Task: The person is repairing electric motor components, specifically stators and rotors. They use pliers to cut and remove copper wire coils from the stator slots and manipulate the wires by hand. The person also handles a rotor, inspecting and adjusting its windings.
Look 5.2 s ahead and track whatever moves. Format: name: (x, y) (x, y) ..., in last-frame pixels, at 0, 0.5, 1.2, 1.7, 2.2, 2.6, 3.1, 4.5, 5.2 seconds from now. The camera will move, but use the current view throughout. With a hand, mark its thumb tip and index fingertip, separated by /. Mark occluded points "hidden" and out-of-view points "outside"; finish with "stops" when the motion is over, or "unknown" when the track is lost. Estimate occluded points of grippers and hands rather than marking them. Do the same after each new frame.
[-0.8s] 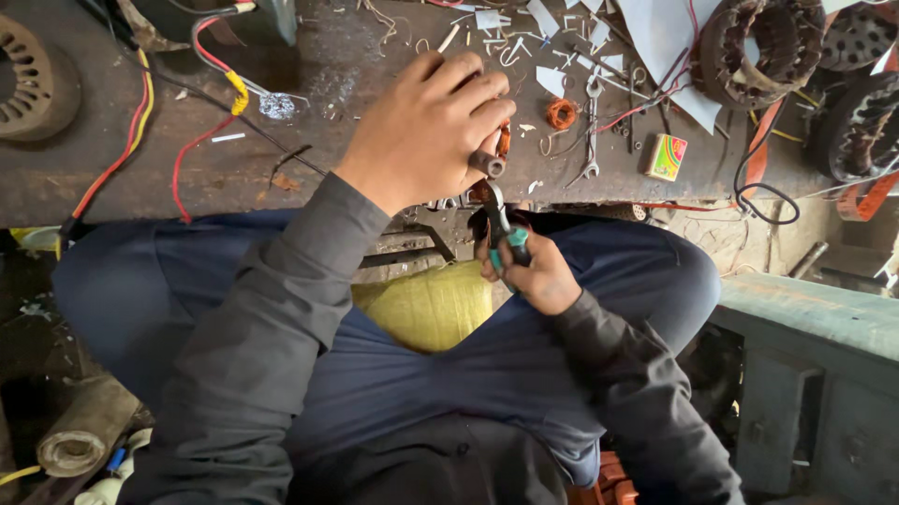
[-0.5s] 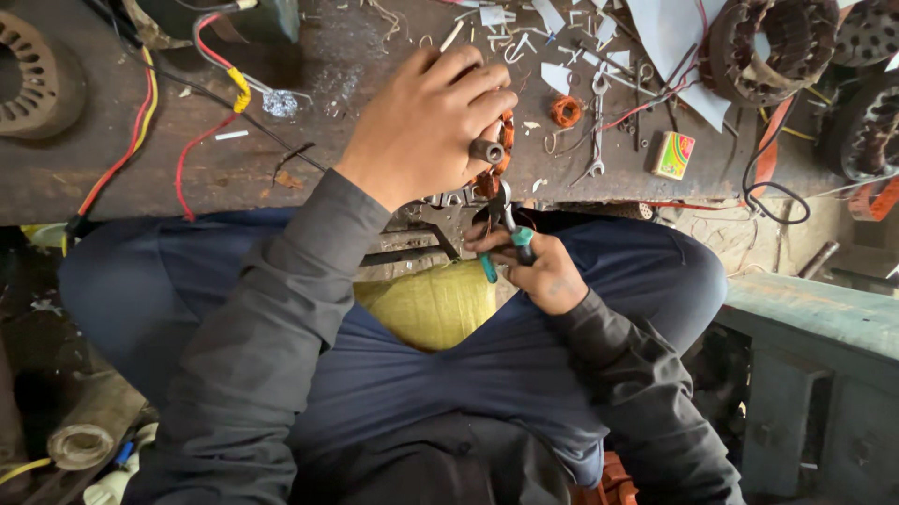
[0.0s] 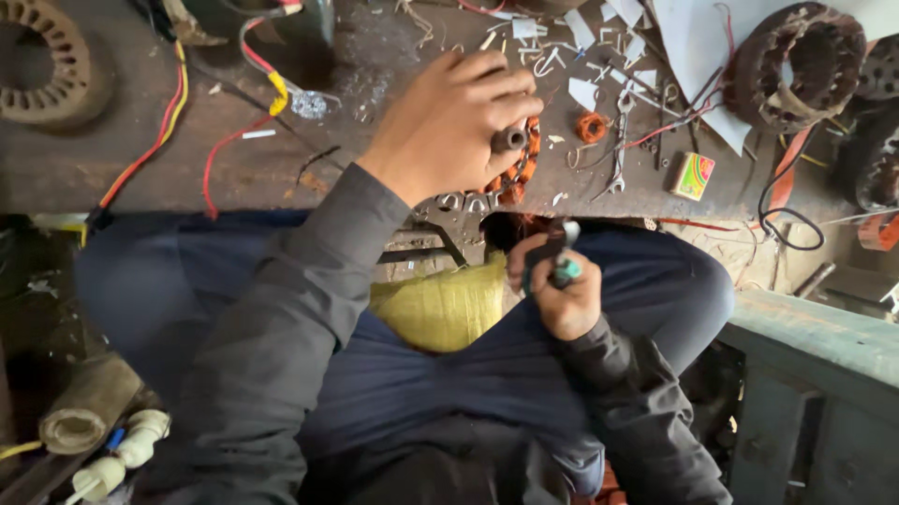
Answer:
green-handled pliers: (556, 261) (679, 252) (686, 216) (682, 118) (712, 148) stops
copper-wound stator with shaft: (492, 147) (487, 141) (503, 145) (476, 140) (471, 142) (466, 146) (473, 145) stops
left hand: (509, 140)/(526, 105) (527, 128)/(525, 53) (546, 148)/(520, 63) (531, 229)/(526, 186) (524, 218)/(513, 185) (512, 211)/(509, 198) (496, 223)/(497, 214) (513, 217)/(514, 191) (501, 221)/(512, 215)
right hand: (532, 279)/(527, 279) (622, 273)/(622, 247) (690, 266)/(700, 217) (667, 157)/(685, 143) (628, 160)/(659, 134) (526, 209)/(523, 179) (519, 209)/(526, 193) (528, 210)/(527, 189) (521, 199)/(529, 188)

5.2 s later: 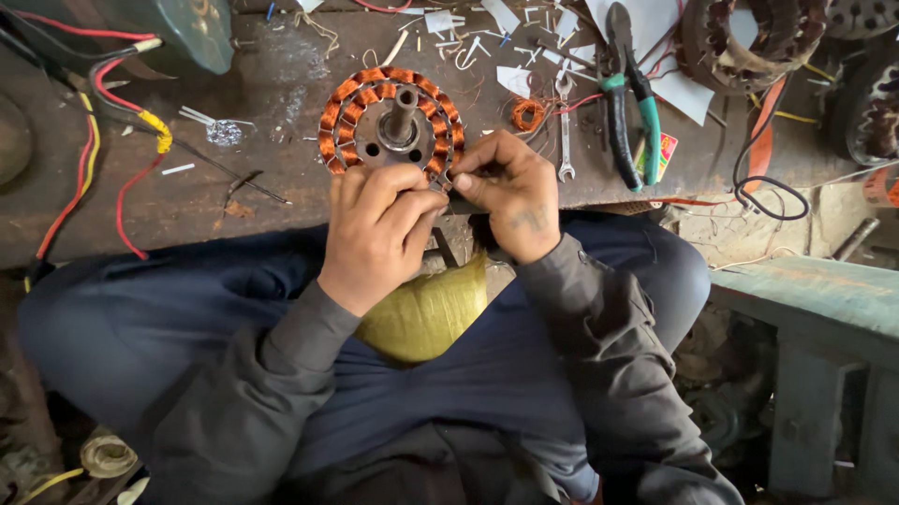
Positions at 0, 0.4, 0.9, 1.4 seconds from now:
copper-wound stator with shaft: (392, 132) (390, 134) (375, 137) (375, 144)
left hand: (433, 207)/(437, 200) (435, 206)/(431, 194) (422, 208)/(410, 194) (414, 213)/(404, 206)
right hand: (457, 181)/(463, 169) (454, 187)/(458, 172) (437, 197)/(435, 181) (432, 206)/(430, 190)

